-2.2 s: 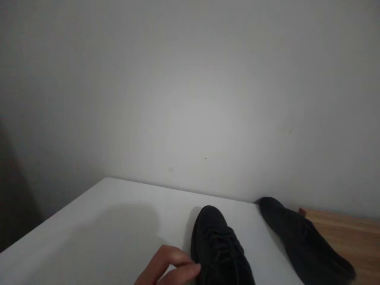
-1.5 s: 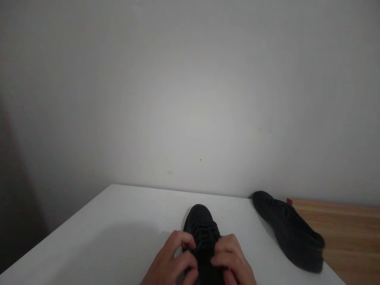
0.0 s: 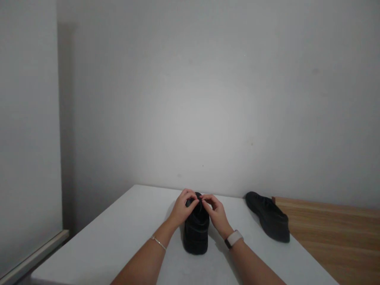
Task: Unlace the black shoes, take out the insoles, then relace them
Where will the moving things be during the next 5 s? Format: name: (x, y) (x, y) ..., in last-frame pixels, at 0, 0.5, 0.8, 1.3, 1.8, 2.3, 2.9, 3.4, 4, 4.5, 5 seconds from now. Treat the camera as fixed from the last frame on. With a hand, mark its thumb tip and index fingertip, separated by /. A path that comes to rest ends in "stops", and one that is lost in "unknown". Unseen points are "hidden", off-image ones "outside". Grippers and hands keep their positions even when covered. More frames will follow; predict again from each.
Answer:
left hand: (198, 201)/(198, 201) (199, 202)/(201, 202) (200, 203)/(201, 203) (198, 201)/(199, 204) (197, 200)/(197, 201) (198, 200)/(196, 203) (197, 201)/(195, 204) (197, 201)/(193, 204) (197, 201)/(194, 203) (189, 192)/(186, 193) (196, 198)/(193, 200)
right hand: (203, 201)/(202, 200) (204, 199)/(202, 198) (208, 198)/(208, 198) (222, 194)/(217, 198) (209, 201)/(207, 203) (207, 200)/(206, 203) (207, 199)/(206, 202) (208, 199)/(208, 203) (208, 201)/(210, 196) (212, 198)/(214, 194) (210, 201)/(211, 196)

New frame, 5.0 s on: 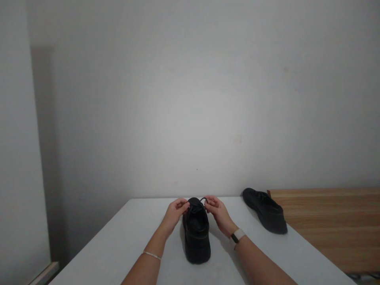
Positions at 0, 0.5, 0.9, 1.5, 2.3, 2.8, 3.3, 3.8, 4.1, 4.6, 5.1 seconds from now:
left hand: (191, 204)/(189, 206) (187, 199)/(187, 204) (183, 197)/(185, 212) (191, 206)/(189, 208) (191, 205)/(189, 209) (191, 204)/(189, 209) (191, 205)/(188, 209) (190, 204)/(187, 209) (187, 202)/(185, 207) stops
right hand: (205, 204)/(206, 199) (209, 199)/(210, 196) (211, 197)/(205, 201) (203, 205)/(204, 208) (203, 204)/(203, 207) (203, 204)/(204, 207) (204, 203)/(204, 207) (204, 203)/(205, 208) (206, 201)/(207, 206) stops

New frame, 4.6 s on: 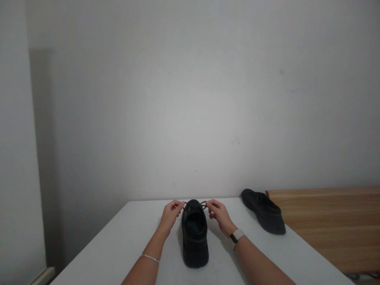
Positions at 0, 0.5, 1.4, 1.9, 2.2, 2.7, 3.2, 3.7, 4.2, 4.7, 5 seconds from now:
left hand: (186, 203)/(183, 209) (187, 203)/(184, 210) (181, 199)/(180, 207) (174, 195)/(177, 198) (176, 196)/(179, 200) (182, 199)/(181, 212) (190, 208)/(189, 210) (189, 206)/(188, 207) (189, 207)/(188, 209) (187, 205)/(186, 209) (188, 206)/(186, 212)
right hand: (206, 203)/(207, 208) (206, 202)/(207, 208) (210, 198)/(210, 207) (215, 194)/(210, 198) (218, 192)/(214, 200) (209, 201)/(207, 206) (203, 206)/(202, 208) (203, 204)/(203, 207) (203, 206)/(203, 208) (204, 205)/(206, 208) (204, 206)/(206, 210)

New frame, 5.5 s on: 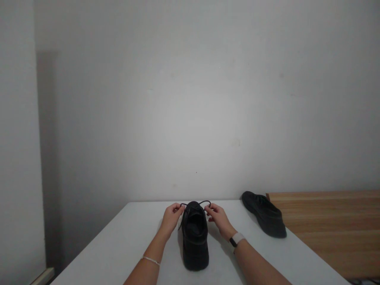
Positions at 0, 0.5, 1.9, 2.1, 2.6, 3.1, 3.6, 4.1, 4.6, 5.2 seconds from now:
left hand: (186, 206)/(183, 213) (184, 203)/(183, 206) (172, 198)/(180, 194) (172, 201)/(179, 192) (180, 199)/(181, 219) (189, 209)/(189, 213) (187, 204)/(187, 206) (185, 205)/(185, 206) (186, 211)/(184, 210) (181, 206)/(181, 209)
right hand: (205, 207)/(207, 211) (204, 207)/(204, 210) (218, 196)/(215, 201) (215, 196)/(210, 204) (204, 209)/(203, 209) (202, 209)/(200, 210) (203, 204)/(202, 205) (205, 203)/(205, 206) (205, 206)/(207, 206) (208, 207)/(210, 209)

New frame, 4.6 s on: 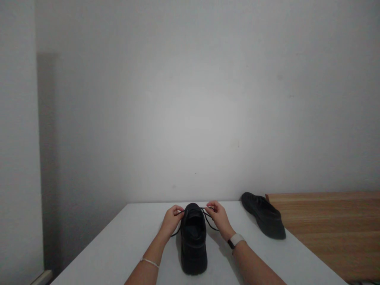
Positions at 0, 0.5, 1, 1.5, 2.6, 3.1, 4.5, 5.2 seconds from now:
black shoelace: (197, 207) (195, 208) (194, 204) (194, 205) (187, 196) (125, 233) (86, 260) (86, 260)
left hand: (186, 212)/(184, 211) (181, 207)/(181, 210) (172, 202)/(172, 204) (187, 211)/(185, 218) (190, 194)/(194, 195) (140, 211)/(138, 220) (191, 206)/(192, 210) (188, 207)/(189, 214)
right hand: (205, 207)/(207, 207) (208, 208)/(209, 210) (218, 201)/(219, 203) (202, 211)/(206, 218) (188, 205)/(183, 200) (196, 213)/(190, 208) (198, 210)/(199, 200) (209, 249)/(201, 253)

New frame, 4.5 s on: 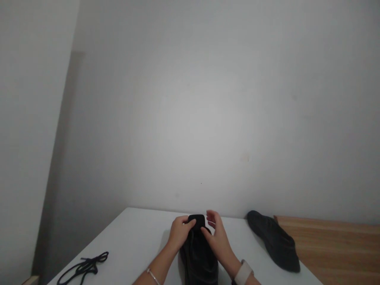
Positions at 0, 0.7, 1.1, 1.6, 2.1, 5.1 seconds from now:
gray insole: hidden hidden (201, 248) (202, 247) (201, 251) (100, 270)
left hand: (197, 220)/(197, 225) (196, 222)/(196, 230) (197, 221)/(197, 229) (198, 221)/(198, 229) (196, 222)/(189, 234) (207, 269)/(209, 271)
right hand: (205, 226)/(206, 215) (219, 276)/(208, 279) (222, 284)/(211, 281) (216, 277)/(206, 279) (211, 256)/(197, 248) (237, 246)/(234, 238)

